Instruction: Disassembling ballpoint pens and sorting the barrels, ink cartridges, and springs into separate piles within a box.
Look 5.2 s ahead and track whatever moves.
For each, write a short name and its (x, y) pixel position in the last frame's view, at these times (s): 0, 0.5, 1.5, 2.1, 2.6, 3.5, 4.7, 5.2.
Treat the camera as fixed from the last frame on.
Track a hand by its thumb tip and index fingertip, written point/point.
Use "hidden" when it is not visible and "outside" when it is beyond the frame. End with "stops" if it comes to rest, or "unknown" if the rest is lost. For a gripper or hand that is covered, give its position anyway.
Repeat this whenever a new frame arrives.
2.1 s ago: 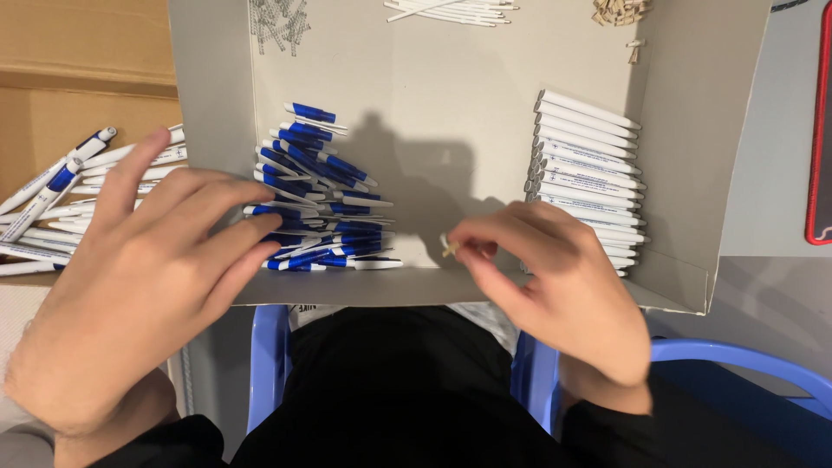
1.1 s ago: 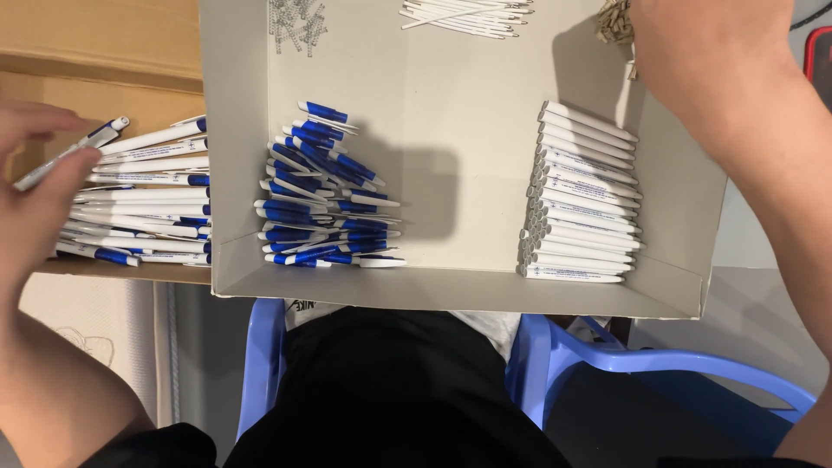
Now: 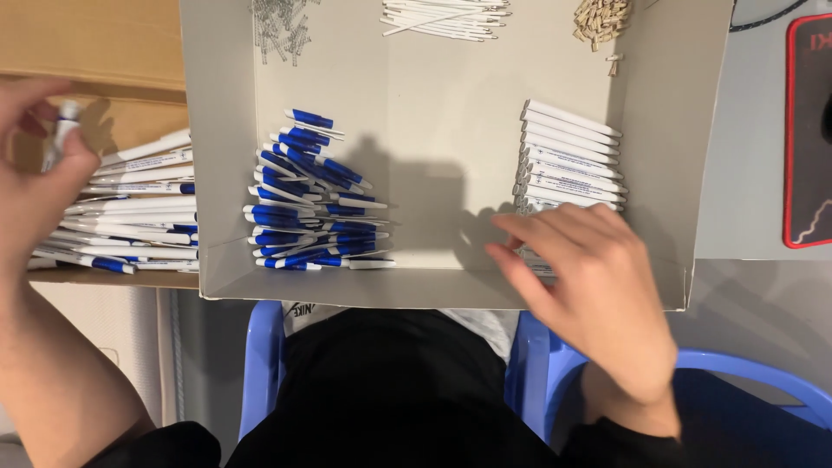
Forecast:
white ballpoint pen (barrel): (60, 137) (153, 157) (432, 219) (436, 226) (438, 225) (445, 228) (440, 231) (444, 235)
right hand: (494, 247)/(496, 223) (496, 230)/(500, 188) (497, 224)/(481, 204) (498, 224)/(485, 222) (504, 222)/(488, 222) (504, 231)/(486, 227) (502, 226)/(482, 228) (497, 235)/(484, 229)

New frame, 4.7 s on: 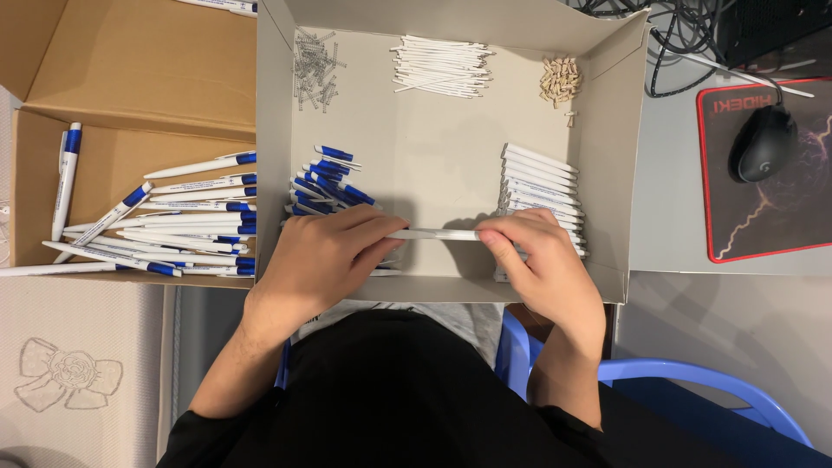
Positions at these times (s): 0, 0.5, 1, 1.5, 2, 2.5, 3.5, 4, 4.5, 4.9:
right hand: (485, 233)/(470, 236) (481, 240)/(472, 237) (481, 241)/(476, 234) (483, 237)/(475, 242) (485, 233)/(478, 248) (487, 231)/(475, 244) (479, 244)/(479, 236) stops

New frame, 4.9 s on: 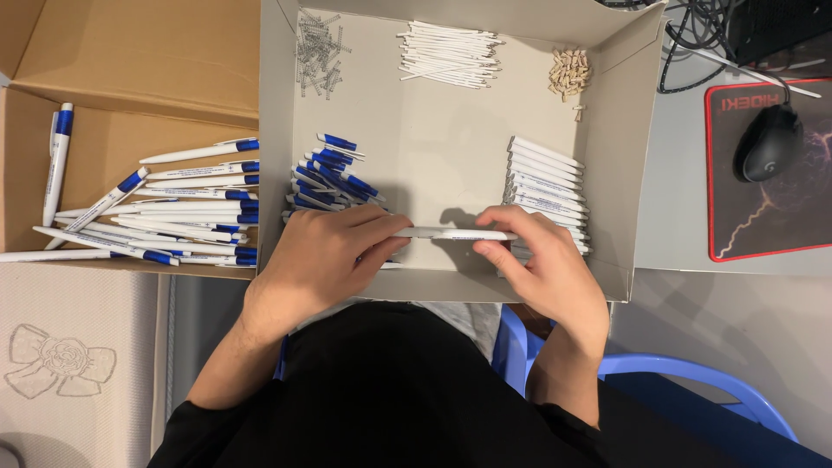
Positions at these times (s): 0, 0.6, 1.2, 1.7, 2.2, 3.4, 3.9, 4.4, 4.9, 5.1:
white ballpoint pen (barrel): (452, 234) (452, 237) (452, 240) (450, 242) (456, 238) (478, 229) (474, 230) (483, 228) (534, 217) (548, 211)
thin white ink cartridge: hidden hidden hidden hidden hidden (417, 230) (415, 230) (420, 223) (431, 212) (431, 210)
left hand: (396, 235)/(415, 228) (398, 239)/(415, 233) (401, 243)/(416, 237) (404, 245)/(416, 237) (400, 246)/(412, 234) (400, 239)/(392, 228) (388, 233)/(406, 226) (385, 226)/(395, 225) (377, 219)/(389, 218) (380, 221)/(382, 220)
right hand: (481, 242)/(476, 227) (482, 242)/(474, 228) (483, 245)/(471, 238) (479, 243)/(462, 237) (483, 248)/(475, 236) (490, 236)/(483, 227) (486, 237)/(476, 228) (493, 234)/(487, 223) (553, 224)/(547, 213) (567, 221)/(563, 209)

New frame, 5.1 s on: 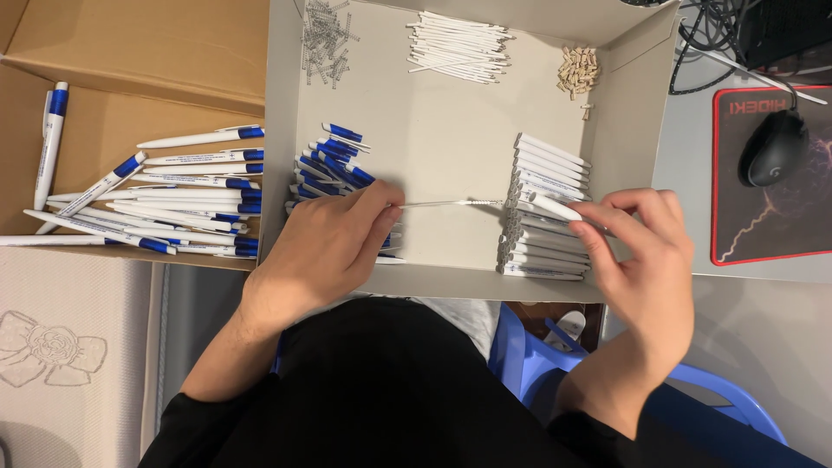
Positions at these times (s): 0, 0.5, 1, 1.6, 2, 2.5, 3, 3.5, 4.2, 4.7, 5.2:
thin white ink cartridge: (439, 203) (441, 204) (441, 208) (443, 213) (444, 213) (433, 197) (435, 214) (441, 217) (471, 184) (489, 164) (503, 87)
left hand: (388, 213)/(389, 212) (390, 214)/(392, 212) (390, 218)/(391, 216) (395, 219)/(398, 215) (396, 218)/(397, 217) (382, 204)/(384, 203) (404, 222)/(411, 206) (433, 243)/(418, 243) (281, 62)/(304, 67) (275, 50)/(309, 45) (349, 108)/(332, 106)
right hand: (577, 218)/(572, 206) (572, 222)/(572, 217) (568, 212)/(585, 234) (512, 219)/(506, 207) (500, 216)/(498, 227) (513, 214)/(511, 213) (461, 236)/(461, 238) (462, 243)/(460, 246) (490, 218)/(483, 214) (516, 205)/(494, 199) (543, 97)/(531, 89)

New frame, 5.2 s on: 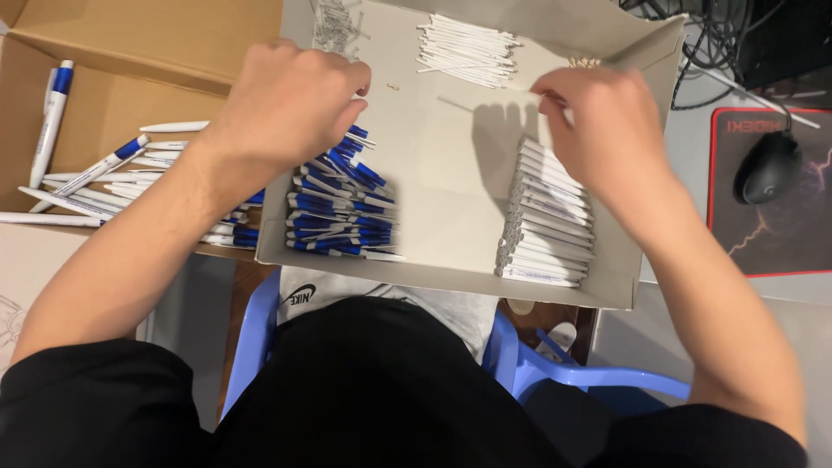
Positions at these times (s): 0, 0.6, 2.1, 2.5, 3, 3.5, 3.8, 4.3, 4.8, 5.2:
blue pen cap with white clip: hidden hidden (384, 213) (424, 229) (444, 230) (440, 217) (448, 225) (447, 233) (445, 229) (447, 226)
left hand: (356, 101)/(339, 97) (348, 202)/(387, 170) (384, 221)/(400, 204) (410, 230)/(427, 216) (427, 233)/(457, 222) (431, 226)/(415, 210) (431, 234)/(427, 220) (430, 238)/(430, 229) (427, 232)/(427, 224) (426, 226)/(427, 221)
right hand: (549, 100)/(538, 92) (499, 45)/(499, 53) (516, 175)/(523, 162) (461, 239)/(461, 209) (452, 235)/(447, 226) (454, 239)/(448, 211) (453, 241)/(442, 231) (444, 246)/(431, 239) (445, 244)/(435, 245) (447, 244)/(443, 233)

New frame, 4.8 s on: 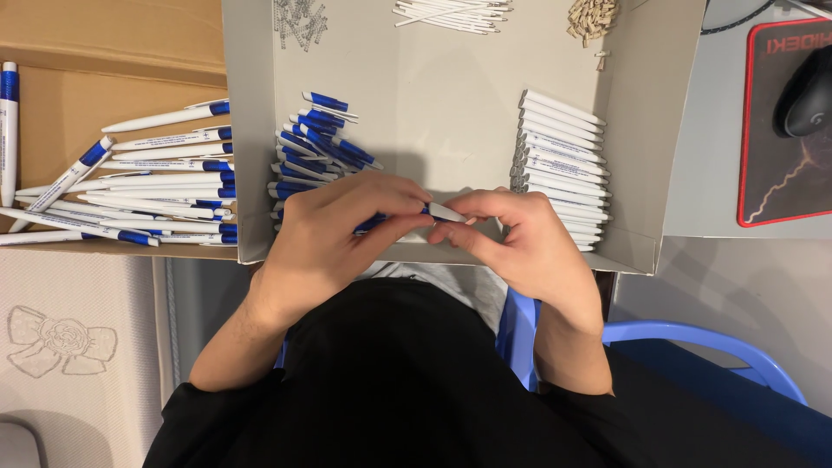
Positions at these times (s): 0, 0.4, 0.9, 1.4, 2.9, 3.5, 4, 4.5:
blue pen cap with white clip: (439, 212) (441, 209) (412, 222) (329, 150) hidden hidden hidden hidden
white ballpoint pen with blue cap: (166, 118) (166, 118) (166, 118) (166, 118) (173, 115) (105, 69) (417, 238) (458, 187)
left hand: (418, 218)/(417, 210) (416, 212)/(416, 206) (392, 202)/(403, 186) (321, 165)/(324, 144) (157, 132)/(156, 110) (71, 106)/(72, 84) (442, 257)/(440, 233) (406, 195)/(411, 176)
right hand: (442, 227)/(431, 229) (444, 227)/(438, 214) (449, 228)/(430, 224) (449, 218)/(437, 213) (433, 214)/(429, 194) (451, 207)/(435, 195) (475, 232)/(468, 220) (503, 198)/(494, 184)

